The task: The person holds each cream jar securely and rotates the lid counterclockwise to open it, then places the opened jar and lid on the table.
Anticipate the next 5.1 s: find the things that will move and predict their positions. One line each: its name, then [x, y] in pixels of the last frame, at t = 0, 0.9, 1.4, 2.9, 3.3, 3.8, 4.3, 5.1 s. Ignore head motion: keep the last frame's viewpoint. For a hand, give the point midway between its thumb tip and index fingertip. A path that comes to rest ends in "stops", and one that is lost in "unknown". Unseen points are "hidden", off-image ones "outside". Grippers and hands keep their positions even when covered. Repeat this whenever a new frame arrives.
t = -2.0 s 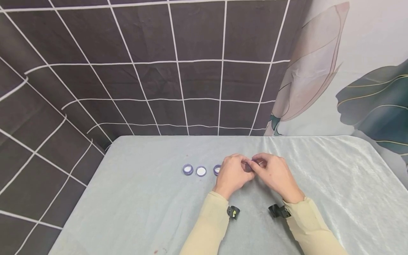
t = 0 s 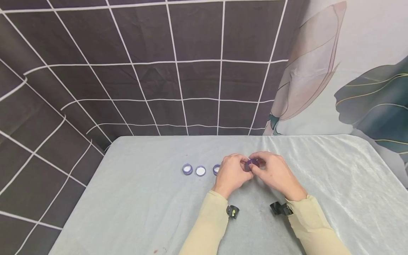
purple jar lid with white liner: [254, 163] [254, 163] [254, 163] [256, 160] [258, 159] [260, 157] [261, 158] [263, 163]
right hand: [254, 163] [254, 164] [254, 164] [257, 158] [258, 158] [261, 156] [262, 157] [264, 163]

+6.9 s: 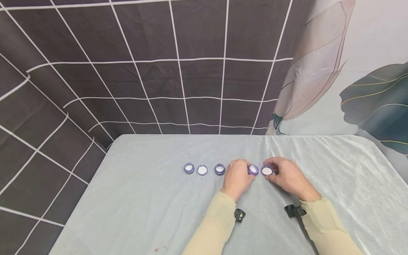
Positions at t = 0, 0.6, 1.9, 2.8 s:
left hand: [256, 172] [255, 172] [255, 171] [255, 157]

